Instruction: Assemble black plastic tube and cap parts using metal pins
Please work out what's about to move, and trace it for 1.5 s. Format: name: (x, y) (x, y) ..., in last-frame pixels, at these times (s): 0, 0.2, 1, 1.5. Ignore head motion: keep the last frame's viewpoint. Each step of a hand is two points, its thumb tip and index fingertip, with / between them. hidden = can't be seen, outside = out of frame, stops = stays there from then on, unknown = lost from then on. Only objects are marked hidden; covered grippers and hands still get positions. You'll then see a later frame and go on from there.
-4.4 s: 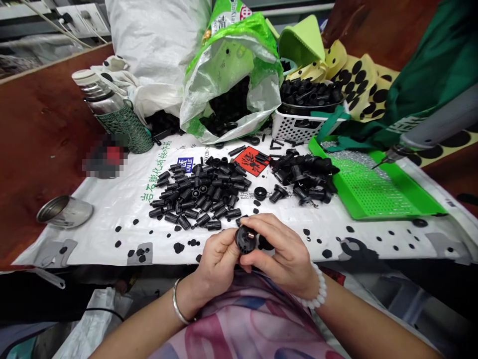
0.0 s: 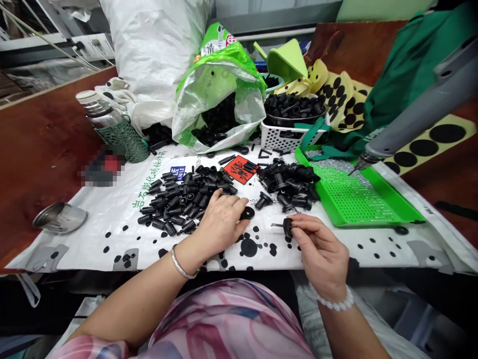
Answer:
left hand: (246, 219)/(249, 203) (222, 214)/(223, 203) (254, 216)/(253, 206) (212, 221)/(215, 210)

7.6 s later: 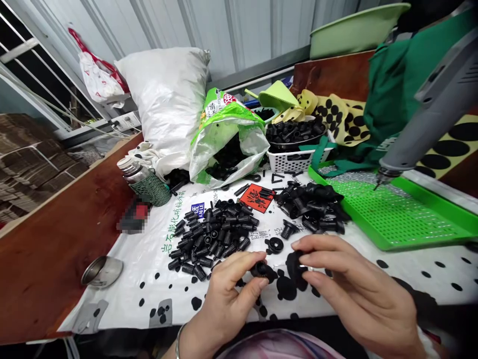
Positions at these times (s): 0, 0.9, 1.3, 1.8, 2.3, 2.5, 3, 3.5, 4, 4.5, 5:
black round cap with metal pin: (297, 268) (278, 284) (276, 280) (268, 286) (262, 304) (260, 310) (257, 289) (250, 274) (252, 294) (254, 279) (256, 277)
black flanged plastic tube: (261, 270) (261, 283) (260, 279) (254, 284) (250, 299) (248, 302) (247, 286) (239, 277) (244, 299) (244, 283) (247, 281)
left hand: (264, 280)/(268, 257) (269, 296)/(271, 275) (264, 287)/(268, 274) (259, 288)/(267, 280) (252, 303)/(265, 303) (251, 306)/(262, 313) (248, 295)/(255, 277) (241, 285)/(250, 274) (243, 301)/(261, 306) (248, 295)/(255, 284) (248, 287)/(259, 285)
right hand: (310, 271)/(304, 266) (290, 281)/(280, 280) (287, 289)/(275, 270) (280, 294)/(256, 273) (279, 313)/(248, 290) (277, 318)/(247, 296) (266, 297)/(248, 273) (257, 272)/(250, 271) (264, 291)/(252, 291) (267, 277)/(257, 280) (267, 275)/(259, 279)

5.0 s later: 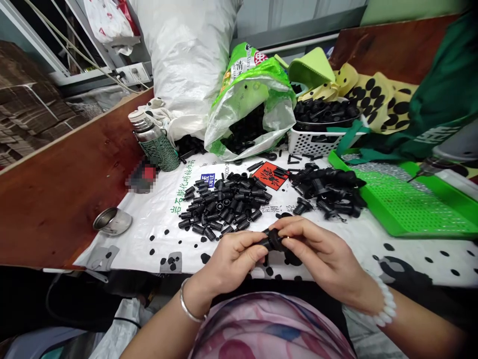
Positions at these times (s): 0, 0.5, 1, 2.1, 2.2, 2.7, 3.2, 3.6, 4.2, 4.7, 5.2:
black round cap with metal pin: (276, 239) (280, 250) (285, 257) (276, 245) (273, 231) (273, 219) (286, 227) (288, 240) (284, 246) (283, 244) (283, 254)
black flanged plastic tube: (264, 242) (268, 253) (273, 256) (264, 244) (264, 234) (266, 230) hidden hidden hidden (297, 255) (293, 255)
left hand: (267, 246)/(274, 248) (270, 249)/(275, 269) (273, 253)/(280, 271) (267, 243)/(273, 253) (264, 236)/(274, 240) (266, 231)/(268, 212) (280, 250)/(297, 213) (280, 258)/(311, 254) (285, 266)/(311, 256) (281, 267)/(283, 227) (277, 249)/(294, 235)
right hand: (287, 239)/(279, 241) (290, 261)/(271, 238) (295, 268)/(273, 246) (282, 251)/(259, 226) (279, 242)/(260, 211) (272, 235)/(258, 223) (280, 240)/(271, 230) (292, 248)/(288, 232) (287, 260)/(281, 246) (286, 257)/(284, 246) (286, 259)/(274, 249)

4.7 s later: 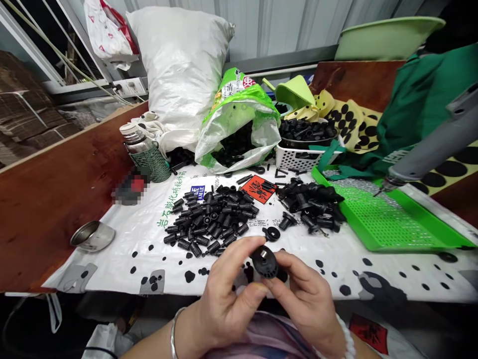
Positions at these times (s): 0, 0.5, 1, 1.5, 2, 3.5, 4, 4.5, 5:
black round cap with metal pin: (264, 261) (264, 272) (256, 274) (251, 267) (254, 268) (259, 274) (268, 281) (260, 263) (264, 276)
black flanged plastic tube: (278, 272) (275, 272) (272, 273) (265, 269) (268, 270) (273, 285) (282, 289) (268, 283) (254, 277)
left hand: (260, 287)/(262, 245) (258, 267)/(273, 253) (250, 272)/(263, 252) (246, 267)/(254, 249) (247, 264)/(257, 252) (253, 266)/(259, 267) (259, 275)/(266, 273) (260, 263)/(272, 259) (274, 288)/(280, 269)
right hand: (268, 275)/(266, 263) (268, 276)/(257, 266) (264, 279)/(257, 265) (265, 274)/(254, 262) (256, 278)/(249, 252) (255, 284)/(253, 262) (263, 290)/(255, 271) (267, 277)/(255, 242) (276, 277)/(262, 269)

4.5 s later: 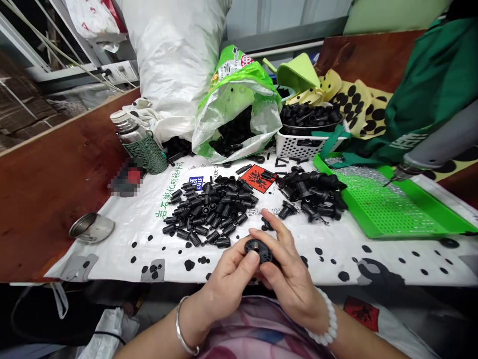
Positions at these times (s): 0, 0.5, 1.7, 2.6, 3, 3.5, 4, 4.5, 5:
black round cap with metal pin: (258, 252) (262, 265) (266, 283) (260, 258) (258, 260) (264, 257) (258, 260) (257, 246) (257, 262)
black flanged plastic tube: (266, 271) (252, 266) hidden hidden hidden (249, 257) (248, 258) (246, 249) (246, 258)
left hand: (257, 253)/(270, 248) (272, 276)/(278, 257) (280, 301)/(282, 291) (250, 256)/(250, 227) (247, 244)/(256, 234) (257, 264)/(261, 238) (251, 262)/(261, 248) (250, 253)/(258, 238) (251, 263)/(261, 255)
right hand: (265, 266)/(253, 232) (274, 266)/(259, 258) (280, 286)/(272, 291) (273, 262)/(266, 263) (273, 265)/(263, 262) (280, 259)/(268, 256) (273, 262)/(264, 264) (262, 258)/(261, 244) (266, 273)/(249, 249)

